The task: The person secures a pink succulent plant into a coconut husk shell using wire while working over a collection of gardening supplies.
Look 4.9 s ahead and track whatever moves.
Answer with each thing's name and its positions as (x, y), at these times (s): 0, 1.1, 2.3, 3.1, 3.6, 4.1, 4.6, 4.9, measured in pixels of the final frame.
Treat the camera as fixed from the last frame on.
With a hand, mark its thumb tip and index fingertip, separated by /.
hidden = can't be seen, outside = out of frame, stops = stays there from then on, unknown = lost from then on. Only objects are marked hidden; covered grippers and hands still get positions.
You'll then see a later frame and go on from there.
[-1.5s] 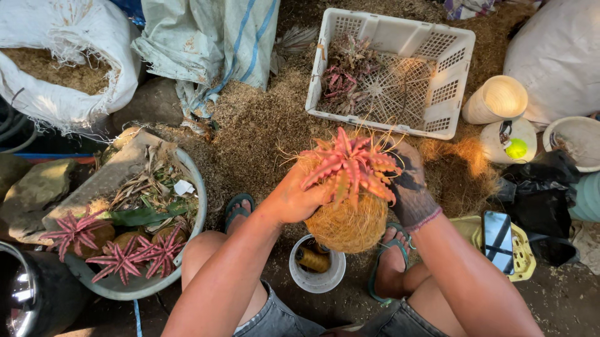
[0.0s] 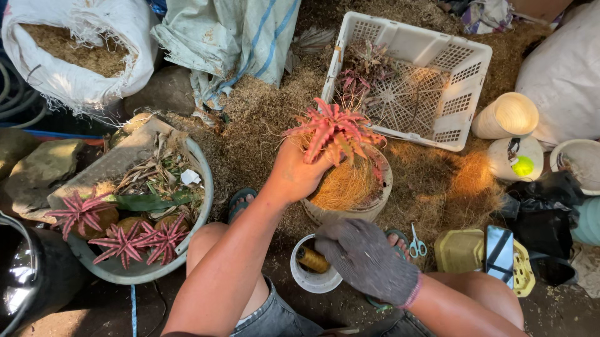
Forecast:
coconut fiber ball with pink succulent: (340, 167) (354, 186) (350, 185) (349, 186) (345, 174) (343, 187) (339, 169) (342, 177)
left hand: (341, 152)/(339, 138) (348, 171)/(354, 143) (345, 168)/(351, 138) (359, 168)/(360, 147) (333, 151)/(339, 128) (351, 167)/(355, 142) (333, 145)/(336, 126) (349, 159)/(347, 138)
right hand: (331, 249)/(327, 237) (346, 192)/(343, 178) (357, 186)/(344, 169) (380, 170)/(383, 166) (343, 216)/(333, 204) (388, 186)/(384, 174) (335, 237)/(323, 218) (365, 216)/(360, 205)

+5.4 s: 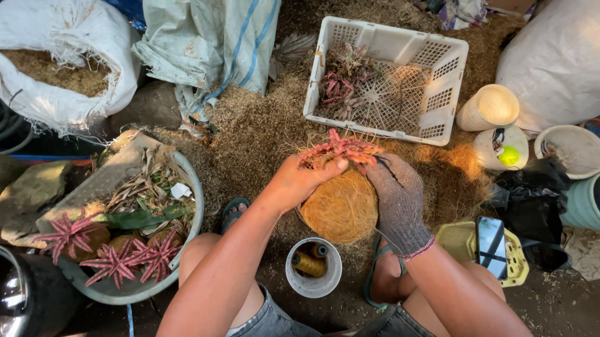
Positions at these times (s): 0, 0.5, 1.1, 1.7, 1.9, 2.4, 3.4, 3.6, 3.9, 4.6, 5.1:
coconut fiber ball with pink succulent: (339, 193) (340, 193) (339, 180) (327, 179) (331, 188) (318, 164) (317, 161) (324, 167) (329, 180) (316, 166) (330, 197)
left hand: (340, 166)/(343, 157) (348, 182)/(351, 164) (322, 158)/(325, 125) (339, 169)/(341, 149) (337, 176)/(344, 157) (318, 142)/(318, 130) (314, 134)/(317, 126) (328, 148)/(326, 137) (339, 164)/(341, 147) (320, 142)/(318, 132) (334, 172)/(344, 157)
right hand: (370, 167)/(366, 160) (360, 170)/(360, 158) (343, 185)/(340, 176) (355, 201)/(352, 191) (368, 172)/(370, 162) (316, 236)/(312, 225) (316, 238)/(310, 226) (334, 221)/(325, 207) (357, 173)/(357, 160) (320, 235)/(317, 223) (353, 178)/(352, 172)

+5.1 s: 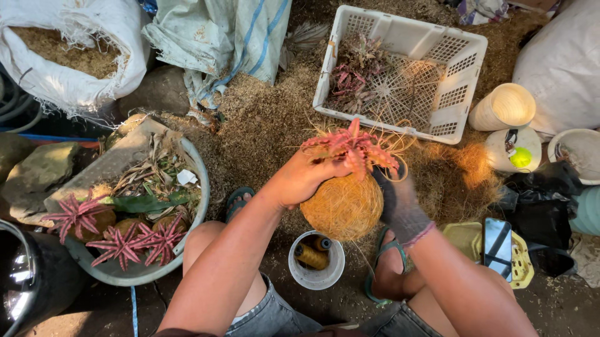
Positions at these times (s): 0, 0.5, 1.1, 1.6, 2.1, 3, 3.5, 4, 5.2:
coconut fiber ball with pink succulent: (342, 190) (332, 160) (345, 186) (327, 162) (339, 189) (333, 180) (331, 165) (337, 177) (349, 171)
left hand: (348, 165)/(358, 151) (334, 137)/(341, 131) (346, 159)/(352, 160) (330, 139)/(337, 135) (343, 166)/(348, 165) (340, 163)/(345, 163) (322, 139)/(332, 126) (344, 161)/(352, 143) (334, 159)/(337, 139)
right hand: (365, 173)/(363, 167) (340, 232)/(339, 220) (365, 170)/(362, 161) (345, 230)/(346, 219) (371, 173)/(368, 163) (368, 179)/(371, 171) (332, 218)/(329, 205) (370, 173)/(369, 164) (378, 161)/(363, 151)

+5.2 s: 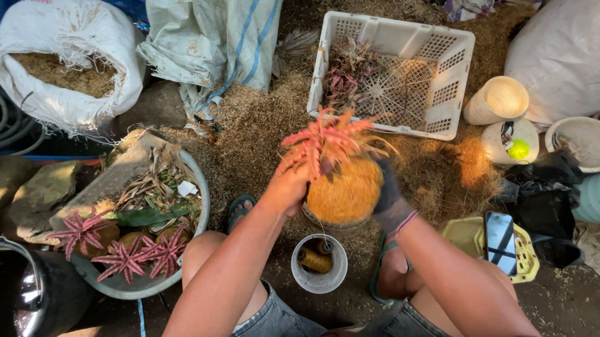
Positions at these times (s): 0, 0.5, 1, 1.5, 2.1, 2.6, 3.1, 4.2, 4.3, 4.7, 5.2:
coconut fiber ball with pink succulent: (341, 176) (327, 169) (329, 172) (332, 179) (329, 171) (324, 167) (340, 193) (328, 179) (322, 171) (329, 182) (317, 169)
left hand: (326, 165)/(328, 146) (321, 151)/(324, 141) (309, 145)/(320, 132) (327, 151)/(332, 142) (309, 140)/(321, 132) (316, 139)/(321, 138) (334, 164)/(342, 156) (315, 145)/(329, 146) (306, 138)/(319, 139) (329, 149)/(332, 145) (302, 138)/(316, 137)
right hand: (371, 165)/(356, 156) (340, 217)/(338, 208) (328, 197)/(325, 183) (358, 186)/(360, 180) (339, 206)/(323, 197) (345, 223)/(341, 210) (373, 165)/(372, 158) (358, 179)/(342, 175) (339, 224)/(336, 215) (364, 186)/(364, 179) (334, 239)/(331, 227)

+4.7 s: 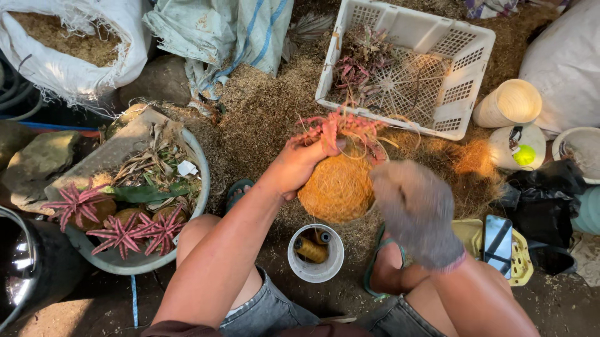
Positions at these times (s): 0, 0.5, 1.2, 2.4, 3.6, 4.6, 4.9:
coconut fiber ball with pink succulent: (337, 175) (326, 161) (338, 174) (330, 163) (333, 161) (342, 161) (347, 171)
left hand: (340, 141)/(343, 137) (313, 127)/(326, 127) (326, 143)/(340, 138) (315, 128)/(330, 128) (325, 126)/(330, 121) (336, 145)/(339, 129) (344, 152)/(348, 152)
right hand: (376, 182)/(376, 175) (337, 233)/(335, 221) (349, 192)/(341, 177) (339, 225)/(345, 229) (333, 245)/(330, 232) (340, 215)/(340, 203) (375, 157)/(370, 142)

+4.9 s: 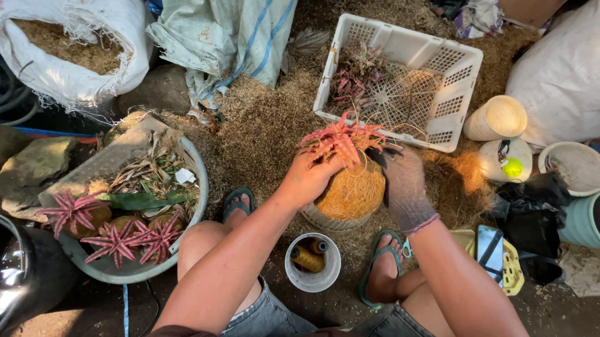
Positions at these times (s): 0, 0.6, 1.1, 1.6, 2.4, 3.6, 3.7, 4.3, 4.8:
coconut fiber ball with pink succulent: (350, 175) (337, 156) (346, 163) (353, 172) (363, 184) (345, 165) (356, 180) (345, 171) (338, 165)
left hand: (347, 157)/(351, 157) (327, 131)/(332, 134) (327, 140)/(331, 136) (344, 165)/(344, 157) (347, 164)/(337, 130) (328, 160)/(316, 131) (344, 174)/(341, 144) (328, 168)/(331, 146) (308, 151)/(326, 134)
right hand: (375, 164)/(371, 149) (337, 221)/(336, 216) (350, 191)/(340, 184) (403, 154)/(401, 156) (408, 148)/(404, 143) (358, 235)/(354, 225) (409, 173)/(406, 167) (371, 220)/(370, 214) (333, 215)/(329, 209)

